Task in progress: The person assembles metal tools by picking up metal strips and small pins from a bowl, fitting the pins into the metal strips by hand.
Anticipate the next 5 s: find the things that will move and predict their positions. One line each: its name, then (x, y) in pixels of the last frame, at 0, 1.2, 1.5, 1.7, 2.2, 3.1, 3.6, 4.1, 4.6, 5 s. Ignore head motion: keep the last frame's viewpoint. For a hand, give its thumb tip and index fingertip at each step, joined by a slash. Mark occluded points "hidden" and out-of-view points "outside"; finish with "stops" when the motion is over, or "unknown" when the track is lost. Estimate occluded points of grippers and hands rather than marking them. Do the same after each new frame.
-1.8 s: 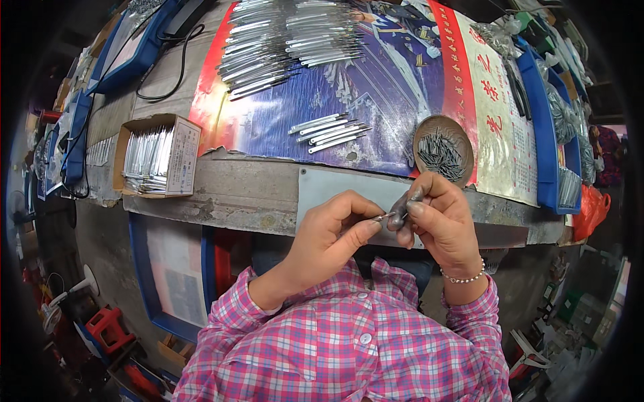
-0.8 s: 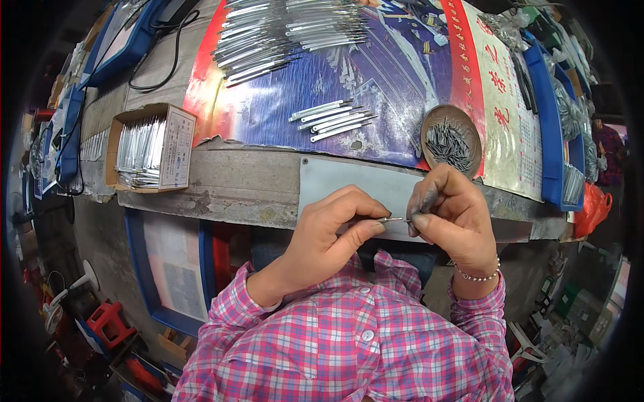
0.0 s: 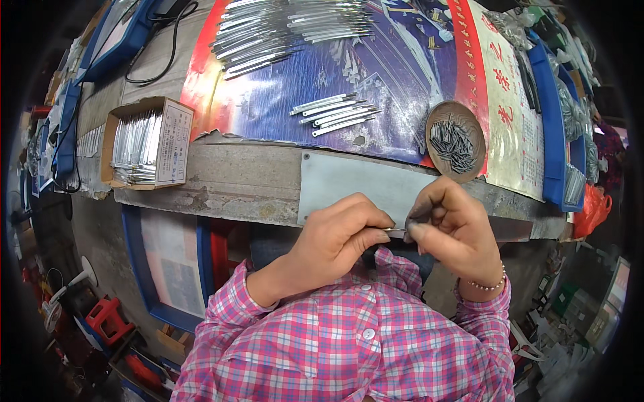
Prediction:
flat silver tool handle: (386, 230) (311, 79) (322, 89) stops
flat silver tool handle: hidden hidden (324, 163) (352, 216) (386, 224) (382, 234) (388, 236) (337, 2) outside hidden
small dark metal pin: hidden hidden hidden hidden (449, 184) (413, 223) (412, 225) hidden hidden hidden
left hand: (383, 236)/(386, 226) (322, 91)/(312, 84) (336, 171)/(329, 157) (355, 221)/(358, 213) (390, 232)/(392, 222) (389, 241)/(391, 229) (391, 242)/(389, 230) (343, 5)/(340, 2) outside outside
right hand: (415, 226)/(419, 216) (460, 172)/(465, 164) (465, 142)/(472, 134) (465, 141)/(471, 133) (463, 178)/(445, 179) (425, 213)/(425, 206) (424, 217)/(425, 213) (439, 208)/(439, 206) (437, 224)/(447, 221) (436, 222)/(445, 218)

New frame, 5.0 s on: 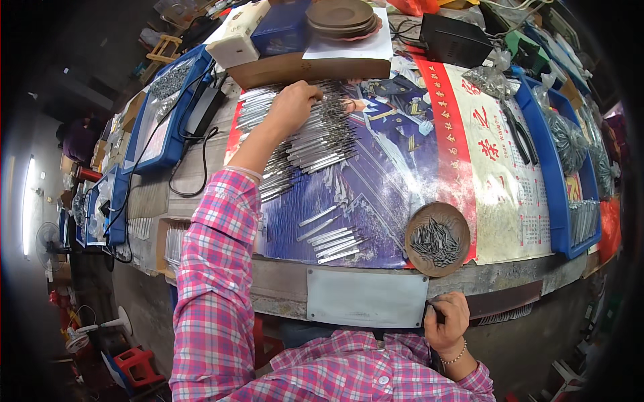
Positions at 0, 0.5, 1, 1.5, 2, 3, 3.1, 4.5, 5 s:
flat silver tool handle: (318, 216) (318, 216) (307, 232) (296, 251) (325, 297) (369, 320) (369, 321) (371, 329) (325, 213)
left hand: (313, 99)/(317, 95) (318, 189)/(325, 173) (305, 205)/(311, 193) (287, 255)/(296, 233) (330, 301)/(351, 281) (368, 321)/(370, 315) (369, 322)/(370, 316) (375, 334)/(370, 326) (322, 218)/(316, 207)
right hand: (427, 308)/(435, 304) (430, 304)/(438, 301) (462, 260)/(467, 251) (448, 233)/(451, 224) (457, 222)/(460, 217) (394, 321)/(388, 311) (394, 322)/(388, 312) (386, 328)/(389, 309) (449, 242)/(453, 231)

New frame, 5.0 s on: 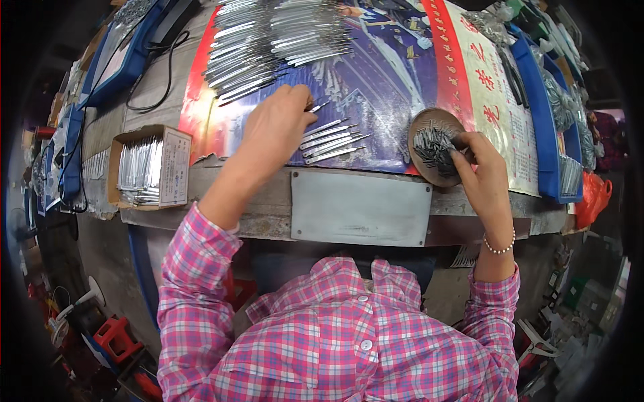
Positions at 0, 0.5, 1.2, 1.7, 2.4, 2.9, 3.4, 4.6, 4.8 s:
flat silver tool handle: hidden hidden hidden (281, 129) (329, 217) (334, 222) (339, 227) (308, 117) (304, 105)
small dark metal pin: hidden hidden (425, 164) (359, 180) (346, 206) (350, 213) (358, 218) hidden hidden
left hand: (309, 117)/(302, 105) (301, 117)/(311, 101) (288, 119)/(285, 111) (276, 141)/(281, 133) (333, 223)/(333, 213) (338, 228)/(338, 217) (345, 234)/(343, 224) (313, 122)/(317, 113) (297, 118)/(307, 103)
right hand: (453, 154)/(456, 143) (450, 147)/(455, 137) (431, 164)/(426, 164) (364, 181)/(363, 176) (355, 197)/(355, 189) (361, 203)/(362, 198) (367, 211)/(366, 205) (438, 187)/(442, 183) (453, 166)/(457, 159)

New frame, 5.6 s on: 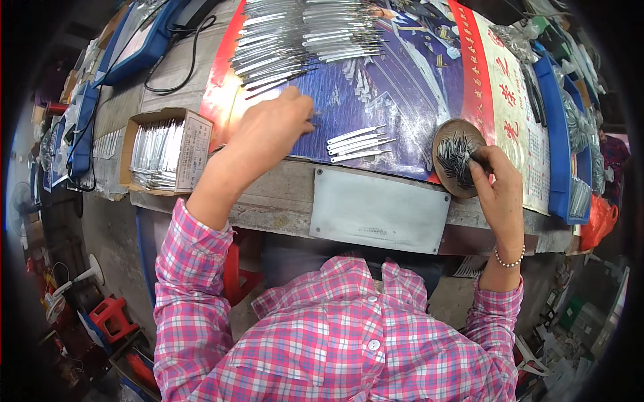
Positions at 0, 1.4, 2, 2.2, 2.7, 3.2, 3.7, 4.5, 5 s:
flat silver tool handle: hidden (349, 208) (357, 229) (356, 227) (358, 232) (363, 220) (372, 16) hidden hidden
small dark metal pin: hidden (446, 195) (401, 229) (399, 229) (396, 233) (397, 225) hidden hidden hidden
left hand: (303, 125)/(299, 112) (370, 216)/(376, 203) (382, 241)/(377, 231) (379, 241)/(375, 232) (383, 244)/(378, 236) (388, 237)/(390, 232) outside (348, 1)/outside (371, 30)/(372, 21)
right hand: (475, 165)/(479, 156) (456, 189)/(457, 176) (414, 219)/(409, 212) (412, 220)/(408, 213) (401, 230)/(406, 221) (407, 218)/(408, 211) (429, 236)/(439, 229) (429, 240)/(439, 236) (433, 232)/(440, 228)

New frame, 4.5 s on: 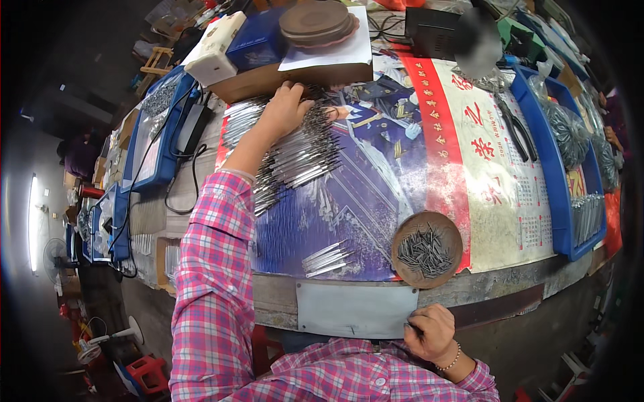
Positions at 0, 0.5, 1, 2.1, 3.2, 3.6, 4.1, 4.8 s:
black-handled pliers: (515, 131) (515, 131) (515, 131) (515, 131) (482, 105) (487, 102) stops
flat silver tool handle: hidden hidden hidden hidden hidden (306, 257) (310, 234) (357, 324)
small dark metal pin: hidden hidden hidden hidden hidden hidden (419, 308) (377, 322)
left hand: (309, 103)/(302, 92) (305, 166)/(306, 154) (320, 317)/(326, 306) (302, 246)/(308, 233) (304, 263)/(309, 248) (305, 265)/(308, 250) (302, 249)/(306, 239) (347, 327)/(355, 319)
right hand: (406, 324)/(413, 321) (411, 316)/(416, 313) (382, 336)/(391, 327) (429, 269)/(429, 250) (503, 125)/(504, 123) (480, 176)/(488, 156) (421, 311)/(429, 304) (387, 326)/(383, 317)

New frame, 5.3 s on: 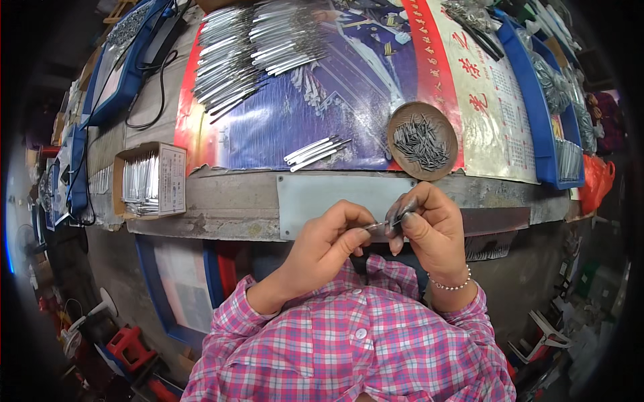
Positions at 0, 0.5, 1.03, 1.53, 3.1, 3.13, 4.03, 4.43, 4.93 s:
flat silver tool handle: (370, 227) (368, 232) (362, 232) (357, 210) hidden hidden hidden hidden hidden
flat silver tool handle: hidden hidden hidden hidden (317, 143) (317, 143) (335, 225) (341, 230) (336, 226)
small dark metal pin: (396, 220) (389, 224) (372, 227) hidden hidden hidden hidden hidden hidden
left hand: (363, 231)/(368, 223) (364, 236)/(368, 227) (361, 236)/(364, 227) (343, 203)/(345, 191) (318, 153)/(304, 143) (313, 150)/(301, 141) (333, 236)/(343, 219) (341, 241)/(352, 225) (338, 233)/(345, 219)
right hand: (406, 215)/(403, 209) (399, 215)/(396, 212) (379, 223)/(384, 220) (390, 215)/(387, 210) (429, 141)/(434, 136) (429, 142)/(432, 137) (437, 137)/(441, 129) (429, 140)/(437, 131) (428, 140)/(434, 133)

